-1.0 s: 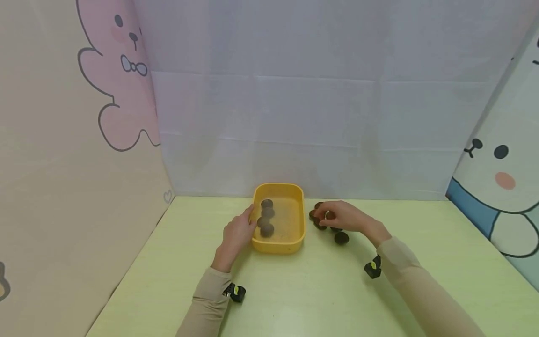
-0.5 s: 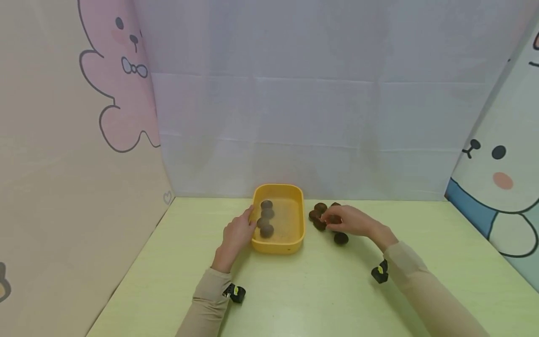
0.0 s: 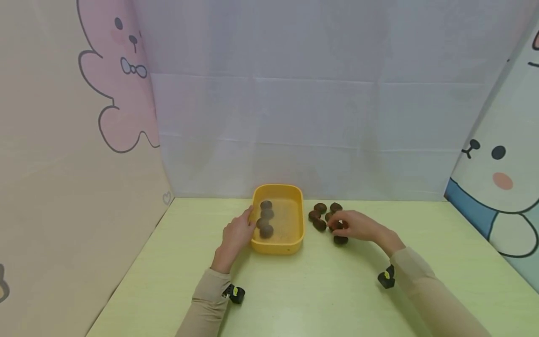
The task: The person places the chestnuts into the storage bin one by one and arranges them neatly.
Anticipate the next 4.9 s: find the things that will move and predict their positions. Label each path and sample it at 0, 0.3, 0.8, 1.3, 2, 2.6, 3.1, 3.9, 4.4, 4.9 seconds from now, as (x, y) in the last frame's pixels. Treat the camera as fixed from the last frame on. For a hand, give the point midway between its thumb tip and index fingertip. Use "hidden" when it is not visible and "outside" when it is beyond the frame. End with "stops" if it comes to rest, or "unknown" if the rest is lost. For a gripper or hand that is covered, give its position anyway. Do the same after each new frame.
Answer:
dark brown chestnut: (340, 240) (340, 240) (338, 241) (339, 242) (334, 238) (328, 230) (325, 224) (311, 216) (304, 211) (296, 208)
right hand: (329, 231) (332, 233) (334, 238) (336, 242) (330, 239) (326, 231) (320, 225) (307, 218) (299, 214) (292, 212)

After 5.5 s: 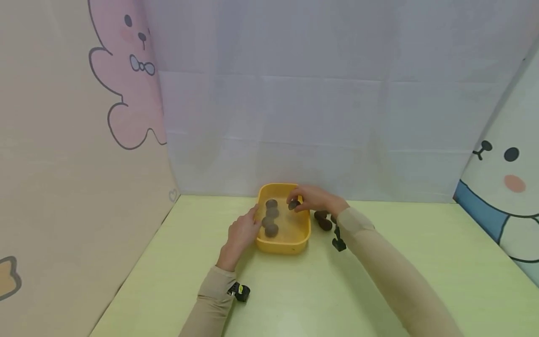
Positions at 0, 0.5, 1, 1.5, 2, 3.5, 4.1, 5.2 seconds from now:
right hand: (290, 208) (284, 205) (282, 202) (284, 204) (284, 205) (282, 203) (293, 199) (310, 207)

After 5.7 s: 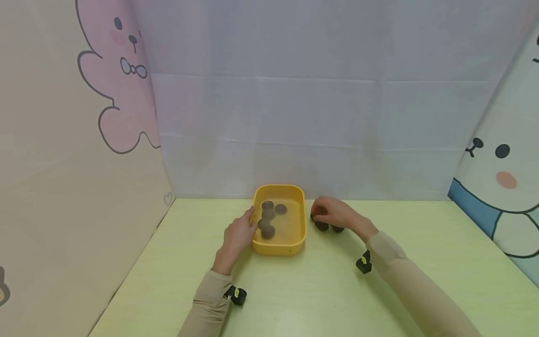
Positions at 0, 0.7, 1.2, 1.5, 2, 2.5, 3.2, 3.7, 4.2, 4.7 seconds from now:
dark brown chestnut: (322, 226) (322, 224) (321, 223) (319, 220) (317, 215) (314, 211) (301, 201) (292, 203) (286, 206) (284, 210)
right hand: (313, 216) (319, 225) (320, 224) (317, 220) (315, 216) (312, 212) (298, 204) (289, 205) (283, 208) (280, 212)

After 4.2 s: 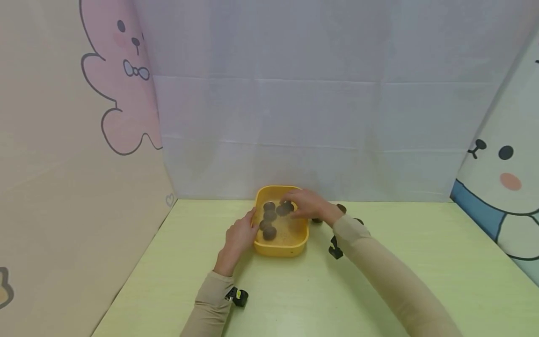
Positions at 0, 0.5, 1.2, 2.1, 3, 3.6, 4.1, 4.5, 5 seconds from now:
right hand: (284, 210) (282, 213) (280, 218) (287, 203) (304, 202) (313, 209) (315, 219) (314, 218) (315, 213)

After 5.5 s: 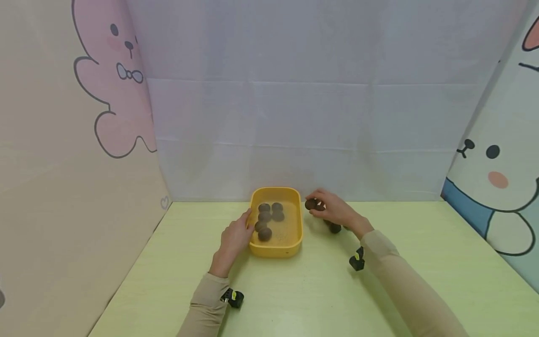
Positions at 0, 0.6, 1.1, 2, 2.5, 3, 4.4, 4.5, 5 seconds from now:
dark brown chestnut: (311, 204) (305, 198) (297, 198) (282, 208) (280, 212) (279, 218) (278, 225) stops
right hand: (307, 206) (301, 201) (292, 201) (276, 213) (274, 218) (274, 225) (278, 217) (280, 215) (286, 212)

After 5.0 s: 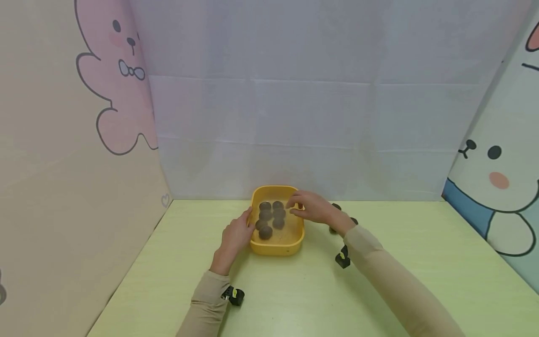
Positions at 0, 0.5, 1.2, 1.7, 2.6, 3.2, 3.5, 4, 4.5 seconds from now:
dark brown chestnut: (334, 229) (334, 229) (334, 229) (335, 226) (333, 224) (318, 217) (306, 218) (287, 220) (280, 227)
right hand: (287, 210) (298, 213) (320, 217) (328, 223) (329, 226) (316, 220) (304, 220) (287, 223) (277, 230)

